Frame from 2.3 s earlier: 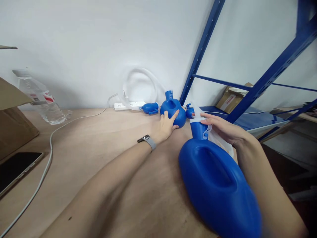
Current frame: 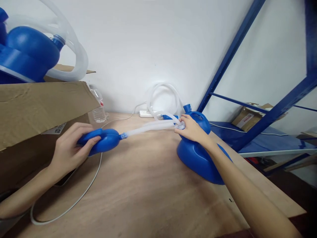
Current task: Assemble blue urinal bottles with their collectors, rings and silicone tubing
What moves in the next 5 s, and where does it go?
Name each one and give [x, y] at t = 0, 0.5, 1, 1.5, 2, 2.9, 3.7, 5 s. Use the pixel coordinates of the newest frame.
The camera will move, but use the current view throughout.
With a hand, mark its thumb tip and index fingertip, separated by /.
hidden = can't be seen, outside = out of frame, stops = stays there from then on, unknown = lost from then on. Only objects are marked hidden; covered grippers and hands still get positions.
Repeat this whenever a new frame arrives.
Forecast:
blue urinal bottle: [201, 159] [188, 148] [193, 144] stops
blue collector cup with handle: [102, 140] [85, 144] [123, 154] [129, 160] [134, 161] [139, 166] [140, 166] [142, 162]
translucent silicone tubing with end cap: [154, 124] [145, 136] [147, 134] [149, 134] [151, 134] [154, 135] stops
translucent lid with strap: hidden hidden hidden [110, 165] [113, 162] [122, 170] [119, 170] [128, 180]
white silicone ring: hidden hidden hidden hidden [116, 161] [125, 170] [123, 170] [124, 161]
left hand: [97, 134]/[96, 134] [90, 136]/[91, 131] [124, 157]/[125, 149] [123, 170]/[125, 145] [121, 167]/[122, 150] unknown
right hand: [175, 129]/[177, 125] [166, 136]/[165, 129] [153, 149]/[150, 140] [144, 162]/[145, 156] [148, 160]/[143, 156] [140, 196]/[137, 156] [139, 198]/[136, 155] [136, 188]/[138, 149]

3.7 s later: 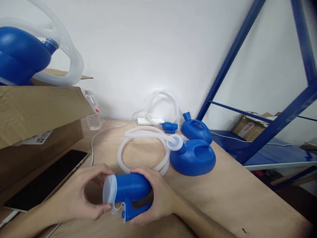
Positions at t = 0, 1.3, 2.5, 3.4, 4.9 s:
blue collector cup with handle: [132, 188] [133, 182] [132, 182] [120, 164] [120, 164]
translucent lid with strap: [108, 190] [118, 203] [86, 207] hidden hidden
white silicone ring: [113, 190] [115, 179] [114, 180] hidden hidden
left hand: [108, 202]/[113, 177] [121, 205]/[122, 210] [111, 171]/[99, 186] [111, 166]/[112, 151] [110, 166]/[112, 153]
right hand: [130, 231]/[130, 170] [127, 216]/[133, 163] [126, 217]/[130, 163] [154, 162]/[148, 153] [190, 139]/[186, 130]

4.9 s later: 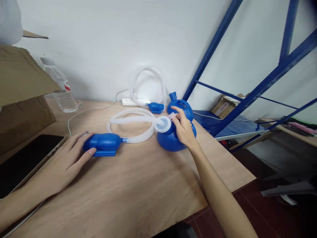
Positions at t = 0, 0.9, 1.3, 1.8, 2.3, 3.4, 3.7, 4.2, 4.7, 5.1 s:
blue collector cup with handle: [103, 143] [106, 143] [121, 145] stops
translucent silicone tubing with end cap: [134, 125] [134, 125] [135, 124] [142, 127] [139, 119] [112, 117] stops
white silicone ring: hidden hidden hidden hidden [155, 121] [162, 122] [161, 122] [159, 123] [157, 125] [158, 116]
left hand: [92, 147]/[94, 134] [102, 145]/[109, 128] [163, 132]/[163, 109] [163, 124]/[153, 122] [139, 99]/[133, 103] [168, 124]/[157, 127] [167, 124]/[157, 126] [163, 126]/[156, 128] [163, 131]/[151, 130] [164, 123]/[150, 127]
right hand: [173, 117]/[170, 108] [145, 131]/[155, 117] [145, 129]/[158, 110] [150, 127]/[171, 102] [150, 126]/[168, 108] [152, 127]/[160, 122] [152, 127]/[159, 123] [151, 129]/[158, 123] [151, 130]/[158, 126] [151, 131]/[158, 123]

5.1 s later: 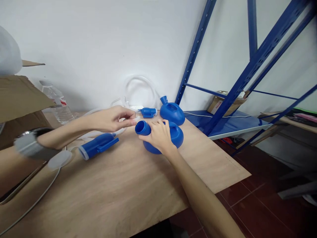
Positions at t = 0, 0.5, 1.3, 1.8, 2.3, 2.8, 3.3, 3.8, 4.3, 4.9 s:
blue collector cup with handle: [99, 145] [99, 145] [91, 145] [93, 151] [90, 154] [89, 153] [91, 154] [97, 150] [96, 148] [104, 145]
white silicone ring: [136, 120] [130, 153] stops
white silicone ring: [83, 153] [83, 153] [84, 152] [88, 156] [84, 161] [83, 159] [84, 159] [79, 157] [88, 172] [94, 187]
left hand: [140, 126]/[129, 130] [133, 156]/[130, 162] [94, 155]/[95, 159] [95, 162]/[94, 168] [90, 167]/[91, 172] [84, 161]/[86, 152] [75, 161]/[89, 154] [74, 151]/[76, 154] [94, 163]/[96, 166] [78, 156]/[77, 151]
right hand: [139, 134]/[146, 126] [141, 130]/[149, 120] [99, 163]/[104, 145] [101, 159]/[97, 147] [97, 164]/[94, 150] [98, 162]/[96, 147] [96, 163]/[94, 147] [101, 157]/[100, 142] [102, 156]/[100, 138] [117, 151]/[117, 134]

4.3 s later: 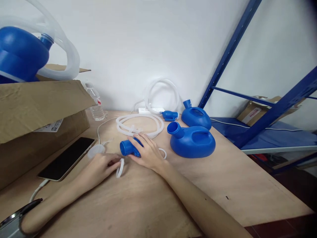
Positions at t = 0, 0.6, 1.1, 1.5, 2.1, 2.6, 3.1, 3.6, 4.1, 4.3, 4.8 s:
blue collector cup with handle: [131, 147] [135, 144] [131, 145] [131, 147] [130, 151] [131, 152] [131, 153] [132, 153] [132, 152] [125, 148] [124, 147]
translucent silicone tubing with end cap: [140, 124] [140, 124] [140, 124] [139, 125] [141, 127] [145, 123] [146, 123] [149, 119] [150, 119] [151, 122] [151, 123]
white silicone ring: [120, 168] [125, 184] stops
left hand: [123, 160]/[124, 163] [109, 150]/[108, 145] [112, 152]/[112, 145] [123, 160]/[118, 134] [123, 159]/[131, 142] [125, 161]/[133, 144] [123, 159]/[134, 148] [117, 155]/[134, 150] [124, 160]/[134, 148] [119, 157]/[124, 138] [122, 155]/[122, 139]
right hand: [129, 154]/[128, 137] [141, 151]/[142, 134] [142, 151]/[140, 138] [148, 146]/[141, 140] [142, 141]/[138, 138] [139, 137]/[141, 139] [141, 139]/[142, 141] [139, 138]/[140, 142] [144, 136]/[143, 141] [151, 130]/[149, 136] [143, 147]/[140, 142]

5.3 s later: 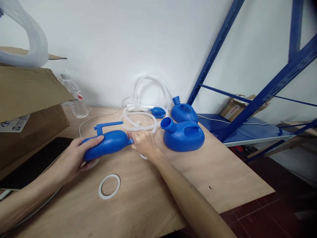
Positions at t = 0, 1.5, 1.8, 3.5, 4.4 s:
blue collector cup with handle: [106, 143] [98, 146] [108, 145] [123, 150] [136, 139]
left hand: [100, 140]/[97, 151] [95, 140]/[92, 150] [107, 150]/[101, 135] [121, 148]/[117, 146] [142, 146]/[132, 128]
right hand: [129, 135]/[130, 138] [130, 135]/[133, 137] [127, 153]/[127, 130] [132, 136]/[127, 135] unknown

